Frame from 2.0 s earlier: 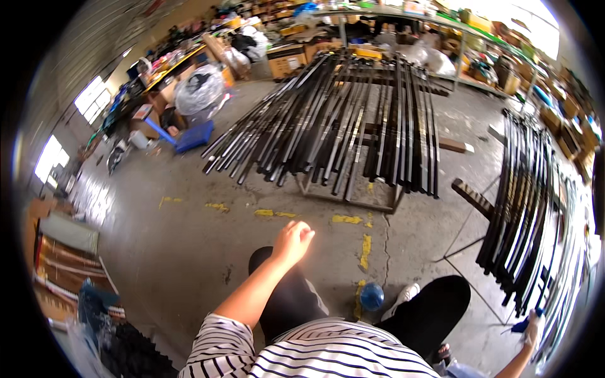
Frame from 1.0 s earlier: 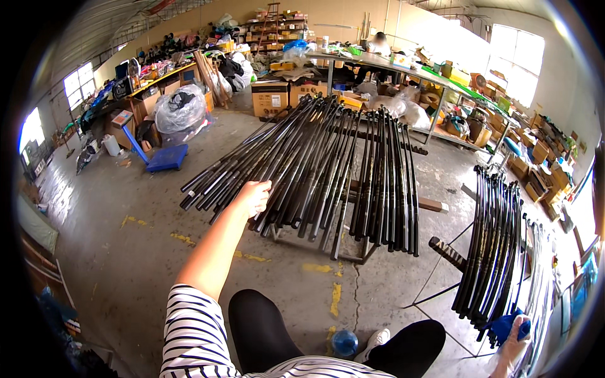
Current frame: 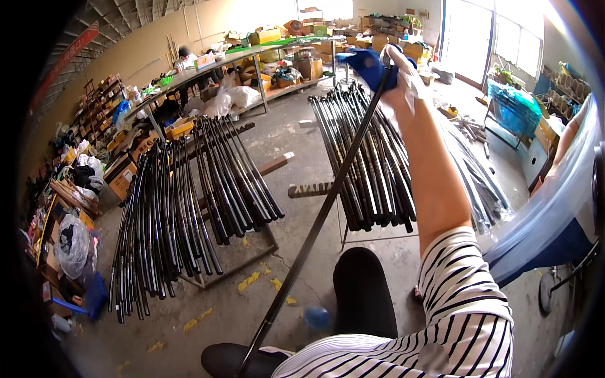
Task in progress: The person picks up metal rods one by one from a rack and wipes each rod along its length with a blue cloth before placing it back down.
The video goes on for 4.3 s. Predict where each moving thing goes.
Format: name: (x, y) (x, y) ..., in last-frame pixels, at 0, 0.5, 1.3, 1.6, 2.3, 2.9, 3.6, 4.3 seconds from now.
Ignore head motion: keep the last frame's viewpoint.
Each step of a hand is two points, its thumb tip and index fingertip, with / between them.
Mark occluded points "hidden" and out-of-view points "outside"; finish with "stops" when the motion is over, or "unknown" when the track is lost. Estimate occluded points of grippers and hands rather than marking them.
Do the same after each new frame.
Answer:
blue cloth: (371, 69) (280, 128) (266, 314) (269, 319) (292, 271) (293, 267) (293, 266) (304, 263)
long black rod: (322, 217) (277, 199) (140, 225) (120, 244) (222, 179) (233, 175) hidden hidden
left hand: outside (254, 368)/outside (243, 321)/(238, 311) (227, 299)/(226, 300) (242, 216)/(237, 225) (252, 197)/(246, 207) (285, 229)/(282, 228) outside
right hand: (396, 48)/(380, 55) (289, 82)/(286, 89) (254, 324)/(255, 315) (259, 328)/(261, 317) (287, 276)/(290, 274) (289, 271)/(291, 271) (288, 271)/(291, 268) (299, 264)/(304, 264)

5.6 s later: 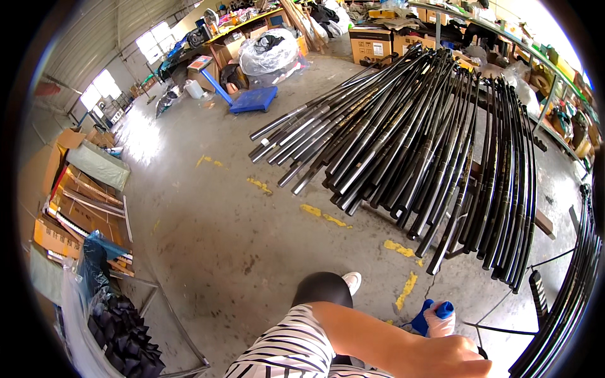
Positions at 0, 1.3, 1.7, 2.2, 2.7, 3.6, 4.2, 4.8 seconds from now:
blue cloth: (431, 314) (421, 307) (423, 309) (422, 306) (418, 300) (439, 313) (421, 306) (435, 309)
left hand: outside outside outside outside outside (453, 330)/(441, 327) (375, 317)/(379, 314) (388, 303)/(383, 299)
right hand: (428, 311)/(433, 309) (413, 312)/(420, 303) (413, 319)/(418, 314) (412, 315)/(418, 308) (409, 307)/(413, 304) (427, 310)/(433, 308) (408, 316)/(413, 313) (416, 320)/(417, 318)

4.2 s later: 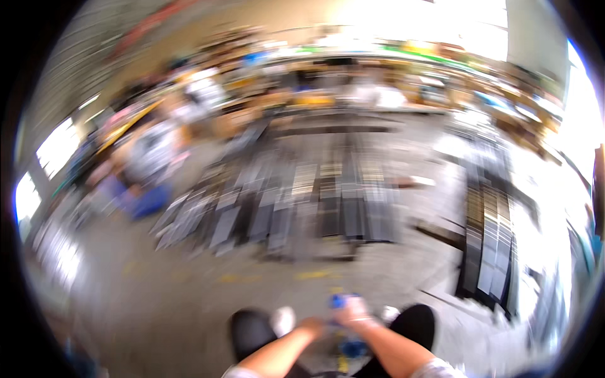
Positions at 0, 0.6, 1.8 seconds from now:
left hand: (318, 332)/(321, 328) (317, 315)/(313, 315) (311, 331)/(312, 330)

